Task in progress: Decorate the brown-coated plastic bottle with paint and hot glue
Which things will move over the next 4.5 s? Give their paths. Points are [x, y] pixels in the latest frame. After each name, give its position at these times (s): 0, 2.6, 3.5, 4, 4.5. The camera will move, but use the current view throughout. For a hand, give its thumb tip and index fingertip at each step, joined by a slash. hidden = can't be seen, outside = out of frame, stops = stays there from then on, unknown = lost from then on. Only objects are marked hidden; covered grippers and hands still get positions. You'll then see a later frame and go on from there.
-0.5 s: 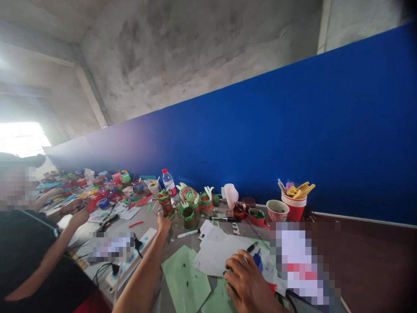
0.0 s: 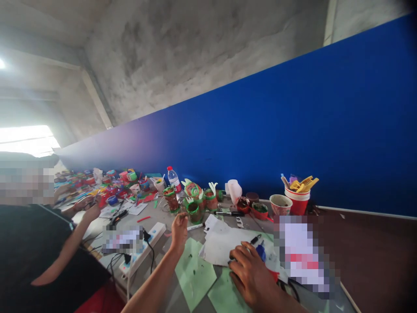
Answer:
brown-coated bottle pot with green rim: [194, 212] hidden [241, 232] [240, 235] [235, 233]
right hand: [231, 271]/[231, 276] [239, 252]/[234, 253] [255, 231]/[251, 230] [258, 237]/[253, 238] [251, 233]/[244, 233]

